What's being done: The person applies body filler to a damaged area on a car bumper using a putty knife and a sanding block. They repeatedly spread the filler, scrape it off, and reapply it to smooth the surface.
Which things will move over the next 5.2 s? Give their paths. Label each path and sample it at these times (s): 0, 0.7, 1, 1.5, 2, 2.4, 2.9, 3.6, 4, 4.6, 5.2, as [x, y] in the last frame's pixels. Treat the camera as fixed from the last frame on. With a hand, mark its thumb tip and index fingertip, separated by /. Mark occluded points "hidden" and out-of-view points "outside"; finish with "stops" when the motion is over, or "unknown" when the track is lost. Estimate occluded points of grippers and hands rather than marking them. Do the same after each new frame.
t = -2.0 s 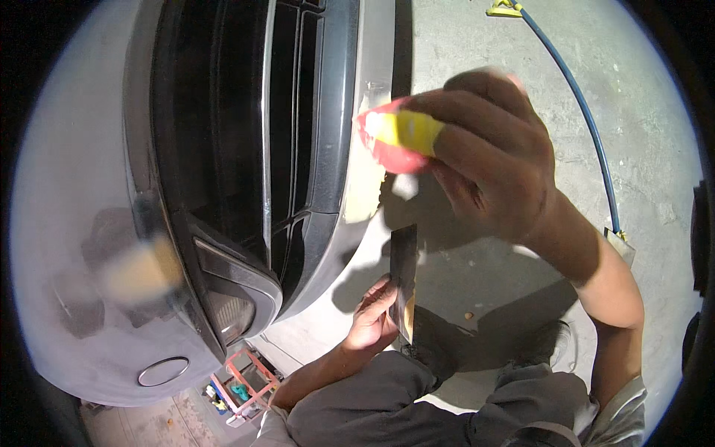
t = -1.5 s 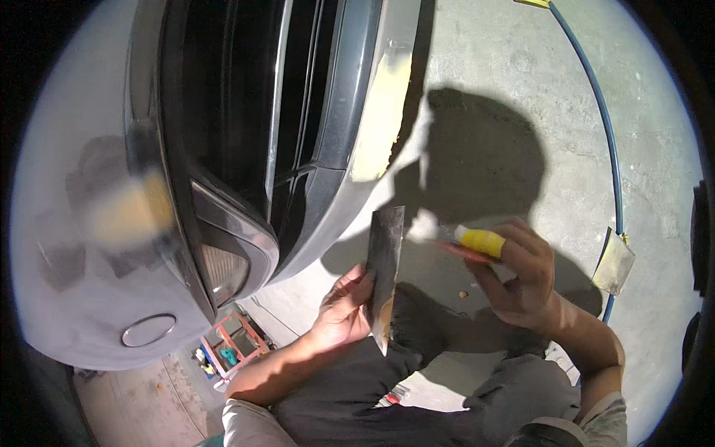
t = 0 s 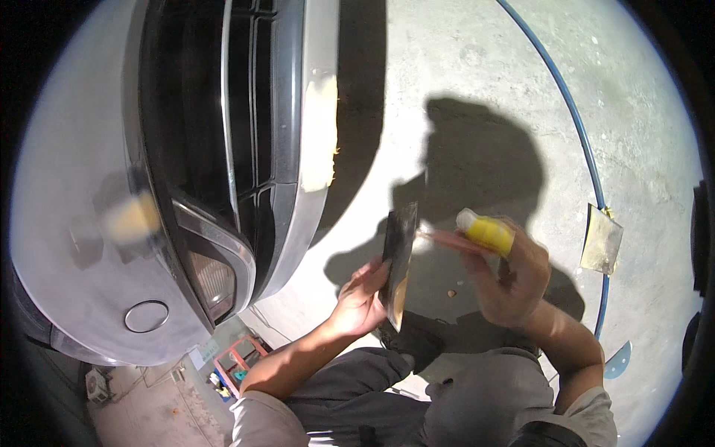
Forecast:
red plastic filler spreader: [458, 241] [378, 101] [358, 97] [355, 134] [443, 175] [484, 238] [491, 247] [382, 142] [346, 108] [344, 190] [401, 207]
metal putty blade: [399, 264] [365, 271] [370, 277] [365, 266] [387, 224] [425, 196] [420, 185] [371, 241] [369, 253] [364, 259] [346, 237]
left hand: [378, 272]/[395, 258] [355, 273]/[366, 272] [359, 278]/[368, 273] [355, 267]/[363, 270] [365, 232]/[380, 224] [404, 208]/[425, 192] [406, 205]/[417, 187] [359, 254]/[370, 244] [358, 261]/[367, 254] [352, 259]/[360, 240] [337, 252]/[348, 239]
right hand: [467, 251]/[468, 223] [384, 116]/[383, 79] [363, 111]/[367, 83] [364, 148]/[355, 128] [445, 183]/[440, 157] [493, 242]/[489, 219] [497, 257]/[495, 237] [386, 154]/[384, 124] [354, 125]/[353, 91] [357, 213]/[344, 190] [410, 213]/[400, 201]

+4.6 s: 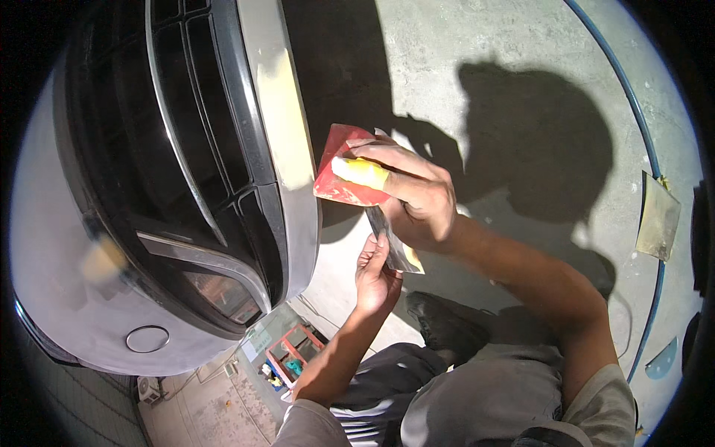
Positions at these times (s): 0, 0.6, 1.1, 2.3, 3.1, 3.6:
red plastic filler spreader: [351, 168] [420, 180] [333, 93] [361, 117] [572, 227] [634, 251]
metal putty blade: [395, 241] [367, 220] [396, 234] [419, 238] [499, 180] [523, 154]
left hand: [382, 243]/[389, 221] [359, 238]/[370, 223] [384, 241]/[393, 235] [406, 245]/[416, 238] [466, 195]/[493, 175] [501, 180]/[507, 155]
right hand: [372, 192]/[347, 168] [434, 186]/[417, 172] [350, 109]/[334, 75] [377, 131]/[352, 100] [571, 241]/[574, 204] [624, 274]/[637, 241]

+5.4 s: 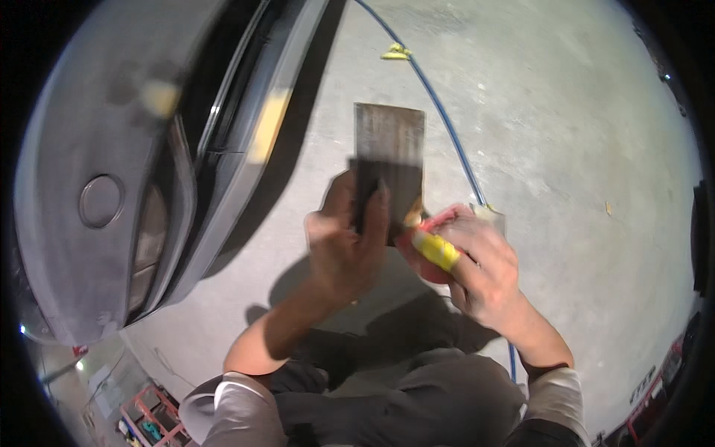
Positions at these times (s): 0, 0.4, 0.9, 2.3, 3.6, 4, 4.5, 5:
red plastic filler spreader: [436, 244] [388, 87] [214, 76] [143, 130] [172, 123] [176, 106] [208, 53] [233, 53]
metal putty blade: [389, 170] [385, 246] [395, 286] [373, 305] [378, 303] [373, 301] [378, 288] [378, 287]
left hand: [377, 193]/[369, 176] [377, 243]/[366, 239] [398, 268]/[395, 268] [378, 281]/[379, 277] [382, 279]/[381, 277] [378, 279]/[378, 275] stops
right hand: [453, 265]/[443, 241] [395, 76]/[389, 63] [214, 97]/[212, 70] [177, 126]/[147, 92] [191, 129]/[172, 91] [194, 116]/[176, 82] [211, 71]/[214, 52] [228, 78]/[222, 48]

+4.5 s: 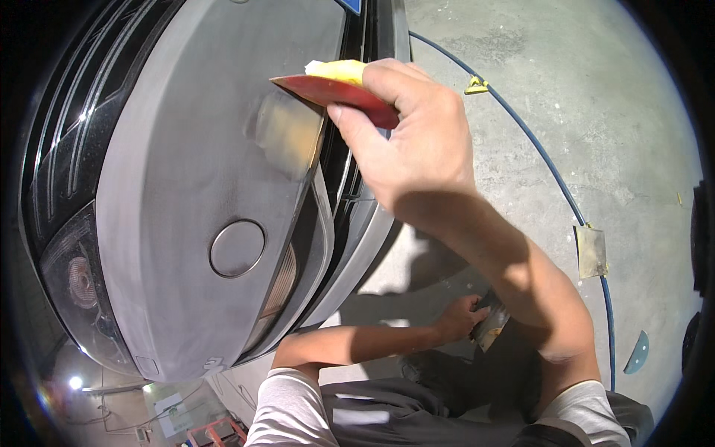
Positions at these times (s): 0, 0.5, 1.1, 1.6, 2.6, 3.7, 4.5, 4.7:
red plastic filler spreader: [338, 96] [362, 97] [343, 143] [294, 193] [331, 169] [335, 139] [312, 218] [366, 206]
left hand: [489, 309]/[487, 309] [489, 308]/[488, 310] [490, 310]/[488, 307] [490, 314]/[488, 312] [490, 310]/[487, 310] [490, 311]/[488, 308] [489, 304]/[487, 304] [492, 294]/[490, 296]
right hand: [346, 115]/[344, 96] [362, 123]/[348, 92] [351, 155]/[335, 120] [320, 201]/[297, 161] [345, 178]/[323, 140] [344, 156]/[330, 118] [339, 220]/[313, 192] [390, 213]/[367, 185]

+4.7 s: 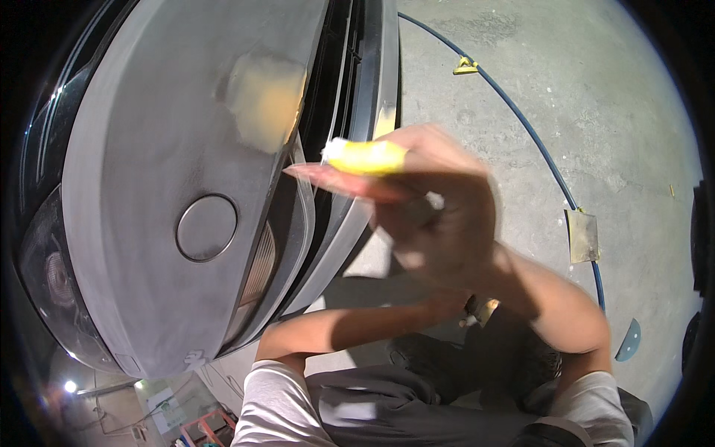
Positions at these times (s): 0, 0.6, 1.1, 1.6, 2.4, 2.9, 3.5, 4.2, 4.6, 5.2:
red plastic filler spreader: [346, 182] [594, 167] [528, 214] [544, 105] [339, 82] [318, 159] [332, 107] [322, 145] [348, 90] [317, 174]
metal putty blade: [481, 310] [492, 136] [405, 87] [451, 189] [451, 289] [454, 253] [454, 274] [455, 251] [456, 280] [461, 259]
left hand: [480, 279]/[478, 281] [453, 147]/[482, 120] [398, 135]/[403, 110] [433, 225]/[433, 209] [443, 281]/[440, 282] [444, 291]/[439, 280] [447, 286]/[443, 277] [447, 290]/[442, 278] [449, 278]/[446, 271] [448, 290]/[444, 281]
right hand: [373, 190]/[347, 157] [573, 180]/[577, 134] [537, 215]/[529, 191] [542, 111]/[537, 87] [327, 100]/[339, 69] [308, 196]/[318, 149] [321, 131]/[336, 97] [317, 164]/[328, 120] [336, 115]/[342, 89] [312, 205]/[316, 157]

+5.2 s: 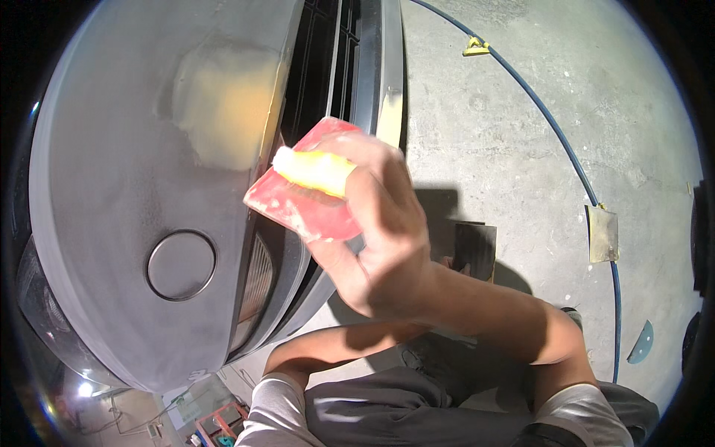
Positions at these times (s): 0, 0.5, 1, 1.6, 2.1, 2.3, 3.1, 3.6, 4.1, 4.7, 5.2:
red plastic filler spreader: [311, 182] [323, 76] [329, 134] [299, 194] [404, 103] [415, 89] [636, 228] [654, 235] [634, 259] [647, 240] [638, 242]
metal putty blade: [475, 255] [471, 269] [474, 246] [476, 257] [477, 281] [486, 268] [568, 238] [611, 235] [604, 199] [594, 183] [595, 178]
left hand: [461, 287]/[457, 277] [464, 278]/[457, 269] [467, 277]/[462, 268] [470, 272]/[467, 268] [471, 271]/[472, 272] [478, 266]/[480, 270] [548, 232]/[562, 226] [596, 231]/[606, 236] [594, 204]/[597, 203] [585, 194]/[583, 196] [585, 188]/[587, 195]
right hand: [308, 216]/[308, 164] [320, 95]/[321, 56] [321, 152]/[324, 95] [299, 224]/[302, 164] [401, 115]/[398, 82] [406, 110]/[393, 82] [654, 216]/[637, 181] [646, 244]/[651, 219] [638, 268]/[634, 252] [649, 248]/[639, 241] [650, 247]/[638, 243]

